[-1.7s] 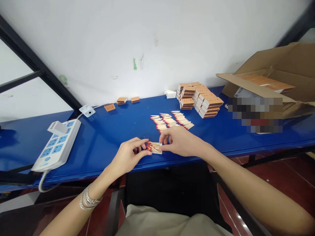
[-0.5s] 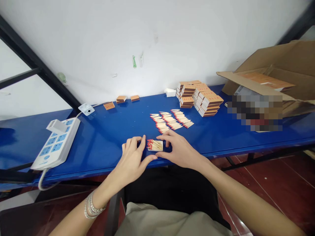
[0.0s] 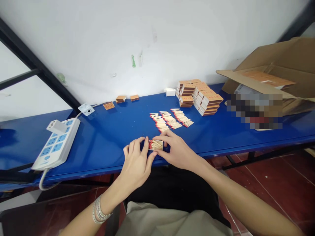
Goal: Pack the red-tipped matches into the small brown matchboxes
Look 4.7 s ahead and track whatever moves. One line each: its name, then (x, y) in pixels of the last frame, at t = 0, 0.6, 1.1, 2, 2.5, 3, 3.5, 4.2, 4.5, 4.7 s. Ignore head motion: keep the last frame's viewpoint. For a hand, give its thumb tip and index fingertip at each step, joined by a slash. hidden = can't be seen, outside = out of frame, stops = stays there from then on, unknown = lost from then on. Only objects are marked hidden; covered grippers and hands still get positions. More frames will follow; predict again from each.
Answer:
white matchbox tray: (156, 146) (156, 145) (153, 144) (156, 139) (157, 138) (155, 139) stops
bunch of red-tipped matches: (156, 144) (156, 143) (153, 144) (155, 138) (156, 137) (155, 139) stops
brown matchbox sleeve: (109, 106) (109, 106) (109, 104) (130, 130) (136, 139) (140, 143) (140, 143) (141, 144) stops
left hand: (153, 152)/(150, 139) (152, 147)/(154, 141) (112, 105)/(110, 98) (134, 135)/(137, 125) (137, 137)/(142, 133) (145, 150)/(146, 139) (145, 148)/(147, 137) (146, 149)/(145, 139) (146, 151)/(146, 141) (147, 151)/(147, 140)
right hand: (156, 149)/(151, 142) (157, 146)/(153, 143) (154, 148)/(149, 142) (156, 142)/(153, 134) (157, 141)/(153, 133) (156, 142)/(152, 136) (157, 145)/(152, 139) (156, 147)/(148, 143) (156, 148)/(146, 144) (160, 142)/(152, 138)

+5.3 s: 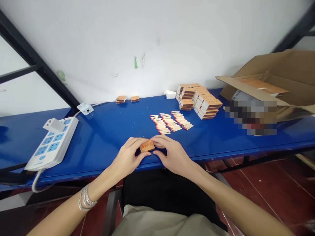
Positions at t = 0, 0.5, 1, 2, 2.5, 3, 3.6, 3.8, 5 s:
brown matchbox sleeve: (147, 146) (183, 99) (189, 97) (190, 92) (190, 90) stops
white matchbox tray: hidden hidden hidden (169, 94) (172, 111) (181, 142) (183, 145) stops
bunch of red-tipped matches: (160, 125) (160, 125) (160, 125) (160, 125) (162, 125) (163, 126) (160, 126) (155, 129) (148, 130)
left hand: (150, 152)/(150, 141) (147, 137)/(145, 123) (142, 140)/(141, 129) (141, 131)/(140, 124) (173, 137)/(159, 114) (169, 131)/(162, 117) (163, 131)/(158, 120) (157, 135)/(155, 124) (154, 137)/(146, 127)
right hand: (157, 150)/(149, 142) (184, 102)/(181, 98) (186, 104)/(186, 97) (171, 97)/(172, 94) (176, 116)/(178, 116) (189, 144)/(185, 148) (176, 125)/(173, 127) (161, 131)/(159, 126) (154, 135)/(150, 125)

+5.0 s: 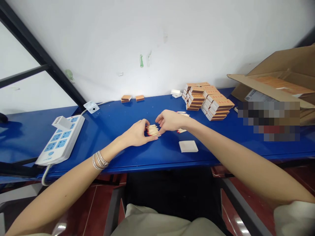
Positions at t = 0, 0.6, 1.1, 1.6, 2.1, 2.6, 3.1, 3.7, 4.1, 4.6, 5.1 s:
white matchbox tray: (188, 146) (188, 146) (188, 146) (188, 146) (188, 146) (188, 146) (188, 146) (183, 149) (171, 148) (166, 148) (167, 148)
bunch of red-tipped matches: (153, 130) (152, 131) (154, 132) (153, 132) (158, 126) (193, 142) (187, 144) (182, 144) (170, 145) (166, 146) (167, 147)
left hand: (158, 138)/(150, 128) (155, 136)/(151, 126) (153, 135)/(151, 130) (149, 135)/(150, 134) (152, 128)/(154, 129) (186, 142)/(186, 141) (175, 140)/(181, 142) (180, 147)/(177, 142) (170, 149)/(167, 145) (161, 151)/(161, 143) (163, 150)/(163, 142)
right hand: (159, 136)/(155, 125) (158, 136)/(153, 131) (158, 133)/(158, 135) (158, 133)/(156, 133) (164, 129)/(162, 131) (197, 143)/(194, 146) (192, 146)/(188, 146) (190, 148)/(186, 147) (173, 146)/(170, 145) (166, 143)/(164, 143) (169, 143)/(167, 142)

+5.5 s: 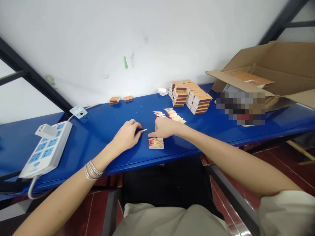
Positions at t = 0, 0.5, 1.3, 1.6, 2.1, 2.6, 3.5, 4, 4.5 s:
white matchbox tray: (156, 144) (156, 144) (156, 145) (156, 145) (156, 145) (156, 145) (153, 145) (150, 146) (145, 151)
bunch of red-tipped matches: (156, 143) (156, 143) (155, 143) (156, 143) (156, 143) (156, 143) (153, 143) (150, 144) (145, 149)
single red-tipped match: hidden (150, 137) (150, 137) (149, 138) (148, 136) (158, 135) hidden hidden hidden
left hand: (142, 130)/(141, 130) (142, 129)/(141, 131) (144, 134)/(142, 135) (152, 135)/(148, 137) (151, 131)/(150, 133) (156, 145)/(149, 133) (153, 152)/(147, 139) (151, 149)/(152, 138) (145, 158)/(144, 142)
right hand: (148, 137)/(157, 137) (154, 132)/(159, 137) (152, 141)/(153, 143) (157, 146)/(158, 141) (157, 139)/(157, 137) (158, 139)/(156, 138) (160, 142)/(155, 144) (154, 142)/(153, 144) (146, 152)/(147, 144)

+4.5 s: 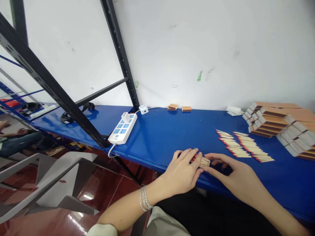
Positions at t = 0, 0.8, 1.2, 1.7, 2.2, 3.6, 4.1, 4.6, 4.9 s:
white matchbox tray: (203, 163) (187, 151) (186, 151) (186, 151) (186, 151) (184, 151) (183, 151) (181, 153) (181, 154)
bunch of red-tipped matches: (203, 162) (187, 150) (186, 150) (186, 151) (186, 151) (184, 150) (183, 151) (181, 152) (181, 153)
brown matchbox sleeve: (187, 109) (187, 109) (186, 109) (184, 125) (173, 143) (170, 149) (171, 151) stops
left hand: (204, 171)/(204, 154) (181, 153)/(185, 142) (180, 153)/(181, 141) (181, 135)/(177, 120) (168, 140)/(170, 136) (173, 153)/(171, 146) (173, 154)/(173, 146) stops
right hand: (204, 165)/(205, 158) (195, 127)/(193, 124) (188, 110)/(186, 107) (187, 123)/(182, 125) (175, 135)/(170, 131) (184, 154)/(178, 148) (183, 154)/(177, 151) (182, 160)/(178, 152) (182, 160)/(177, 154)

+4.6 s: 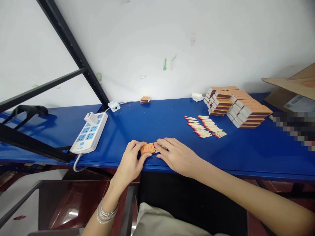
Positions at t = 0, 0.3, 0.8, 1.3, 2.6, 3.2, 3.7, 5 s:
brown matchbox sleeve: (145, 99) (145, 99) (145, 99) (145, 99) (146, 97) (150, 118) (147, 115) (147, 115)
white matchbox tray: (197, 96) (197, 96) (197, 96) (197, 96) (197, 96) (197, 96) hidden (213, 149)
left hand: (149, 152)/(148, 145) (149, 153)/(149, 145) (152, 154)/(150, 146) (156, 155)/(153, 146) (149, 100)/(141, 94) (154, 123)/(150, 113) (150, 115)/(149, 109) (197, 131)/(194, 121)
right hand: (158, 155)/(153, 148) (157, 156)/(153, 150) (162, 153)/(159, 145) (161, 154)/(157, 154) (205, 97)/(201, 92) (196, 119)/(189, 107) (195, 94)/(192, 94) (214, 154)/(207, 146)

